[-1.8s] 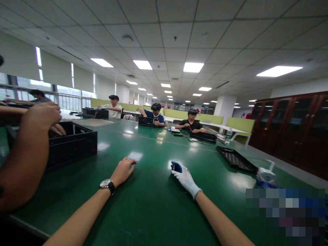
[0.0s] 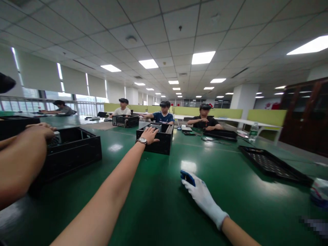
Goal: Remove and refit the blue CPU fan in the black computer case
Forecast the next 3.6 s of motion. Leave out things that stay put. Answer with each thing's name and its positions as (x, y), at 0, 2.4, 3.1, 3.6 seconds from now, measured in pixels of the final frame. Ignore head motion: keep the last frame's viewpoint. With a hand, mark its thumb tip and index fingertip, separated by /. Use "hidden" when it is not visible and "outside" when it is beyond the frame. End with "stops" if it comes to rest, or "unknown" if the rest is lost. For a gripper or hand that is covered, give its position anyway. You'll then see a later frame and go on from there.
black computer case: (155, 139) (135, 228) (127, 236) (104, 156)
blue CPU fan: hidden (115, 187) (117, 207) hidden
left hand: (158, 140)/(157, 131) (104, 220)/(141, 164) outside (92, 141)/(97, 138)
right hand: (184, 181)/(183, 174) (148, 177)/(148, 167) unknown

